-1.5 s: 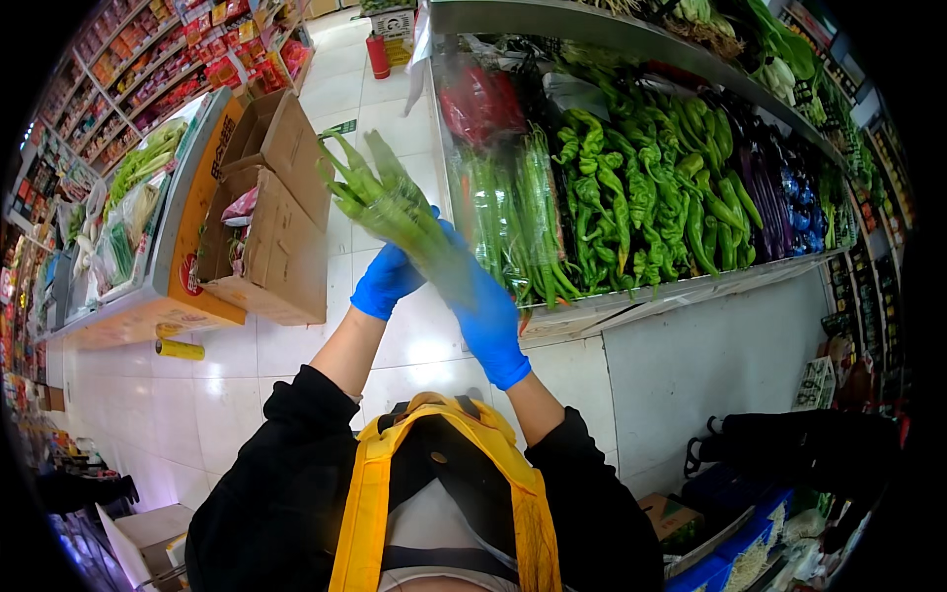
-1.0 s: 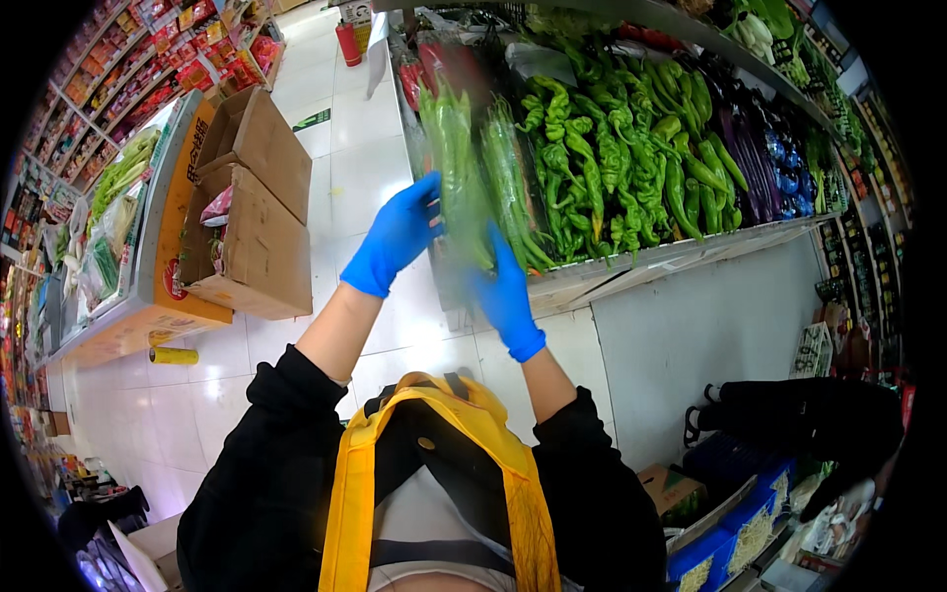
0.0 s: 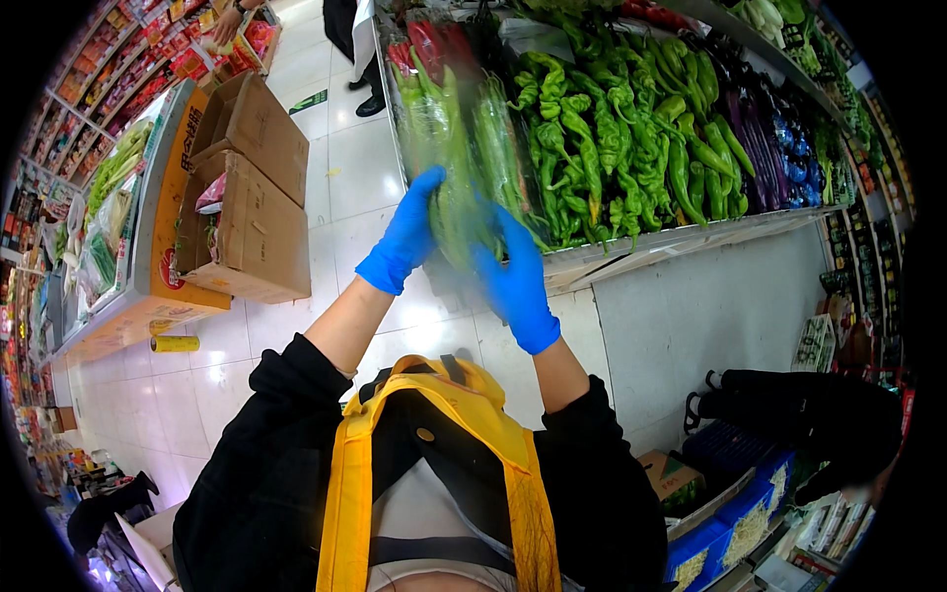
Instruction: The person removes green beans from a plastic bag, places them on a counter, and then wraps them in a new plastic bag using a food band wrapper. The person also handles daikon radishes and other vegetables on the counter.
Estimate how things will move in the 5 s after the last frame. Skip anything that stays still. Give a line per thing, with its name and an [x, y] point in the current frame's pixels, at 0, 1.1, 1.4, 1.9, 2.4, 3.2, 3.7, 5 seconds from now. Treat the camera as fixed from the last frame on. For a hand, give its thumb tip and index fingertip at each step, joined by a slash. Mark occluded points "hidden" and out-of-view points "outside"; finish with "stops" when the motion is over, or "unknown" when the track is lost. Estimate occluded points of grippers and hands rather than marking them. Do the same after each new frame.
bunch of long green peppers: [448, 170] [483, 195] [478, 188] [484, 191] [490, 198] [494, 187] [489, 180] [535, 219]
clear plastic pepper wrapper: [451, 181] [484, 206] [482, 199] [487, 204] [493, 209] [496, 198] [491, 191] [535, 219]
left hand: [435, 167]/[467, 174] [459, 167]/[478, 167] [449, 159]/[478, 165] [477, 172]/[495, 177] [494, 185]/[506, 191] [496, 202]/[510, 193] [491, 222]/[505, 186] [441, 180]/[438, 156]
right hand: [473, 250]/[488, 214] [520, 292]/[519, 285] [535, 292]/[534, 286] [523, 280]/[520, 262] [528, 269]/[522, 254] [527, 278]/[528, 263] [525, 282]/[530, 268] [548, 266]/[534, 255]

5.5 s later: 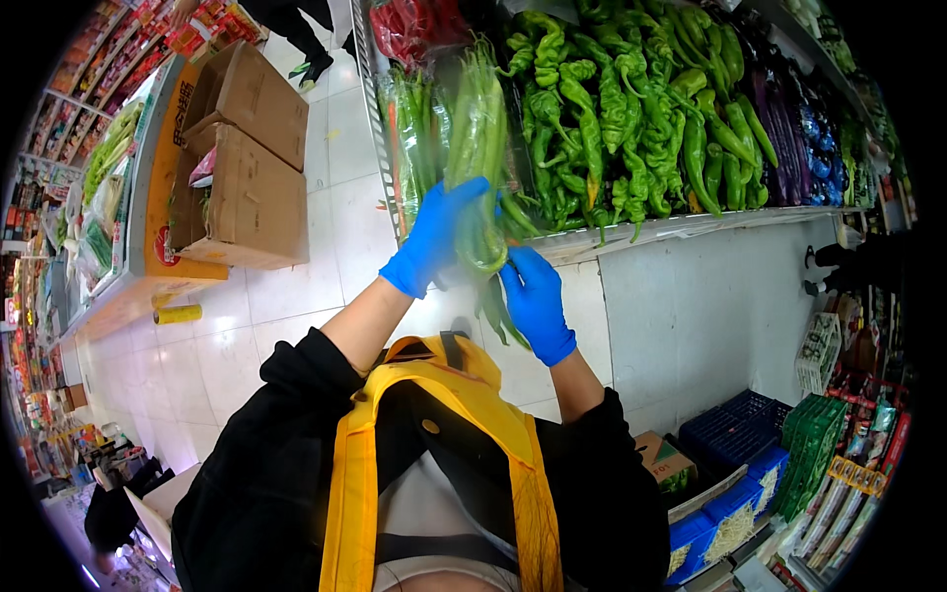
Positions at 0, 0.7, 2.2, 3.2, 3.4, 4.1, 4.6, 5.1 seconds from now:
bunch of long green peppers: [476, 166] [307, 203] [380, 177] [359, 177] [316, 197] [331, 188] [331, 189] [219, 254]
clear plastic pepper wrapper: [476, 178] [313, 215] [385, 187] [364, 186] [321, 202] [336, 195] [337, 195] [225, 258]
left hand: [476, 180]/[488, 181] [298, 214]/[324, 204] [373, 182]/[387, 171] [358, 188]/[371, 176] [313, 199]/[328, 185] [325, 190]/[342, 175] [323, 189]/[341, 175] [218, 254]/[232, 236]
right hand: [503, 266]/[505, 248] [368, 269]/[358, 262] [438, 268]/[445, 244] [432, 265]/[437, 245] [416, 258]/[424, 239] [420, 271]/[425, 250] [424, 268]/[427, 254] [313, 296]/[317, 277]

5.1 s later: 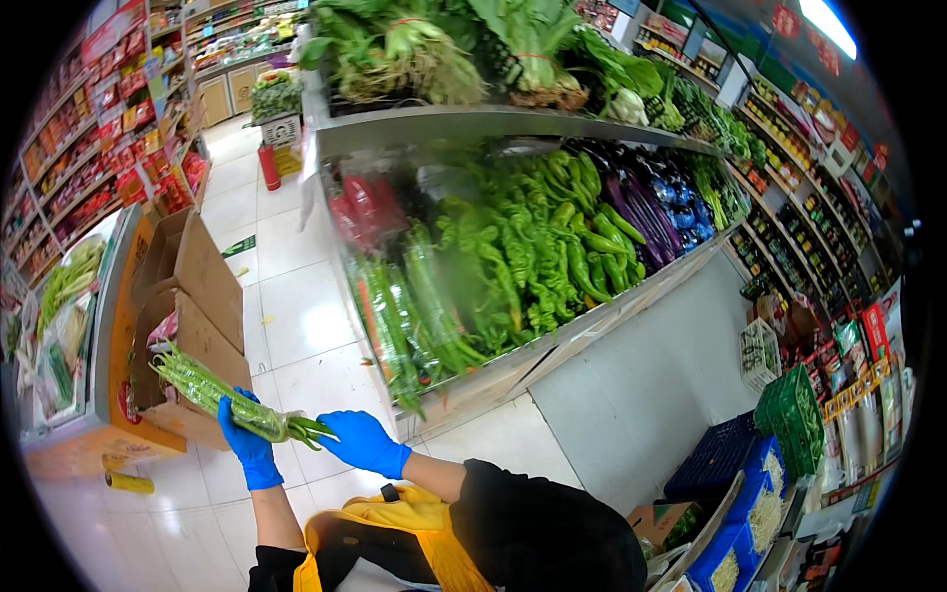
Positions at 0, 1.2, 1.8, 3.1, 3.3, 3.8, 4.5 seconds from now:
bunch of long green peppers: [225, 400] [147, 437] [122, 447] [46, 450] hidden hidden hidden
clear plastic pepper wrapper: [231, 404] [161, 433] [135, 448] [58, 455] [48, 447] hidden hidden
left hand: [222, 401]/[232, 387] [153, 431]/[161, 416] [127, 444]/[137, 431] [55, 453]/[57, 446] [49, 450]/[50, 446] unknown
right hand: [321, 436]/[319, 422] [228, 473]/[233, 461] [194, 479]/[199, 470] [86, 458]/[81, 443] [45, 442]/[43, 425] unknown

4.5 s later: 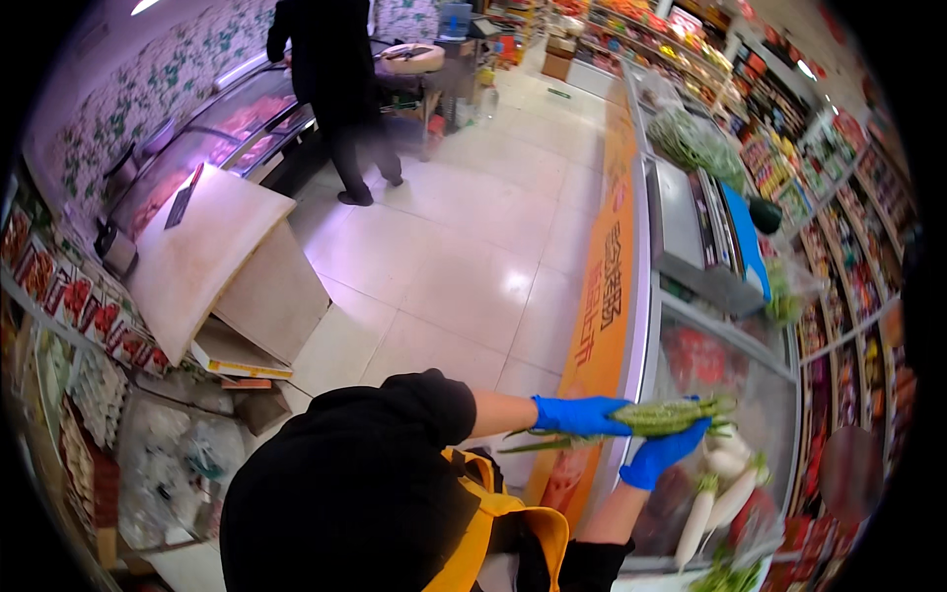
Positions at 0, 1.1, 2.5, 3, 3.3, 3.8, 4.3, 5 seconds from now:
bunch of long green peppers: [651, 419] [711, 322] [718, 362] [727, 359] [727, 400] [750, 369] [725, 367] [725, 390]
clear plastic pepper wrapper: [645, 420] [699, 332] [697, 360] [668, 327] [666, 278] [700, 325] [676, 336] [698, 331]
left hand: [631, 433]/[643, 410] [698, 330]/[693, 331] [684, 362]/[694, 354] [648, 316]/[653, 307] [653, 284]/[647, 282] [690, 327]/[679, 333] [662, 317]/[648, 319] [678, 316]/[663, 323]
right hand: [700, 416]/[700, 398] [686, 347]/[689, 351] [752, 408]/[744, 398] [772, 441]/[767, 426] [771, 425]/[755, 429] [737, 326]/[728, 319] [757, 392]/[751, 375] [729, 347]/[723, 348]

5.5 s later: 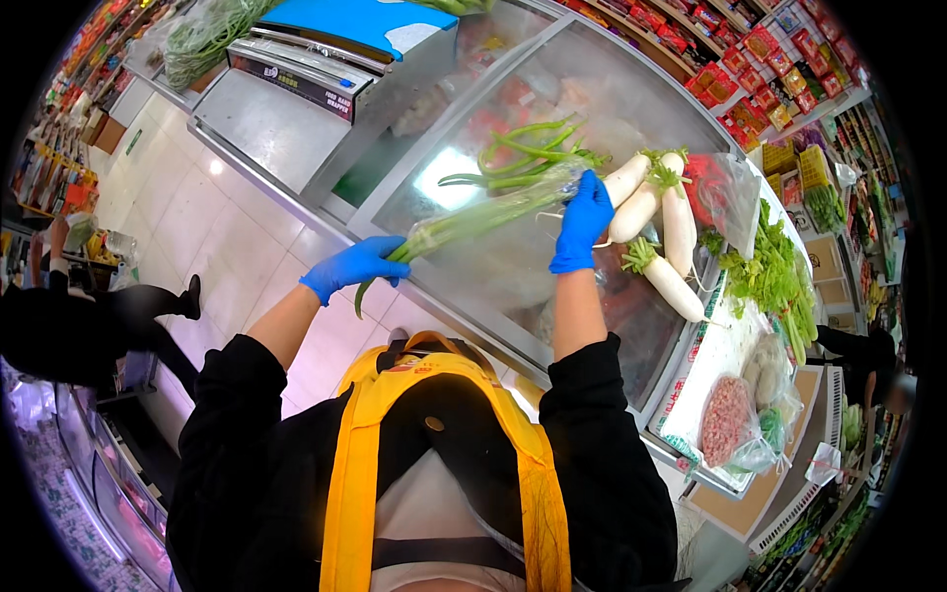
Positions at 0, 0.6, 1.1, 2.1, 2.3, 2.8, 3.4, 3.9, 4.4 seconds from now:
clear plastic pepper wrapper: [503, 209] [622, 268] [547, 277] [613, 433] [620, 453] hidden hidden hidden hidden
single long curved green pepper: hidden [420, 197] [477, 190] [526, 270] [534, 279] stops
left hand: [408, 272]/[417, 256] [390, 220]/[396, 214] [445, 216]/[451, 204] [570, 353]/[581, 308] [642, 432]/[647, 437] [707, 491]/[703, 508] [580, 521]/[573, 491] [352, 461]/[342, 451] [315, 307]/[319, 294]
right hand: [587, 174]/[577, 175] [697, 284]/[687, 267] [545, 276]/[556, 259] [631, 431]/[635, 418] [613, 466]/[635, 448] [759, 519]/[768, 523] [617, 481]/[588, 479] [410, 455]/[376, 453] [324, 310]/[292, 324]

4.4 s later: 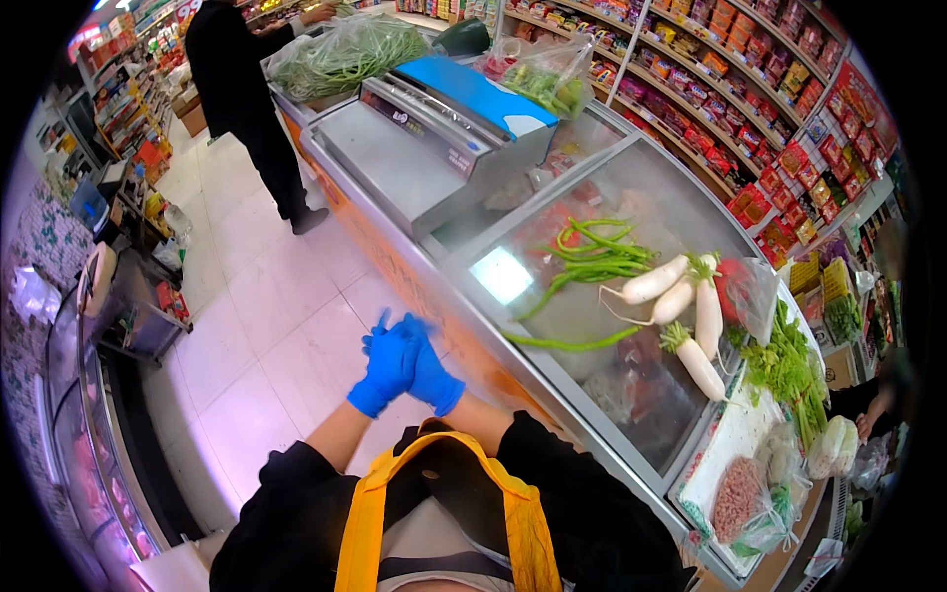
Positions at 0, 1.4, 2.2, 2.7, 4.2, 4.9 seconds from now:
bunch of long green peppers: [595, 258] [595, 258] [595, 258] [595, 258] [570, 270] [574, 267]
sheet of clear cling film: [420, 121] [421, 113] [380, 156] stops
left hand: [392, 321]/[398, 312] [375, 77]/[371, 77] [315, 147]/[316, 142] [323, 142]/[325, 130] [491, 262]/[501, 249] [526, 256]/[534, 250]
right hand: [410, 318]/[371, 324] [478, 134]/[494, 157] [365, 198]/[373, 204] [539, 288]/[561, 285] [639, 254]/[638, 247] [602, 297]/[607, 289]

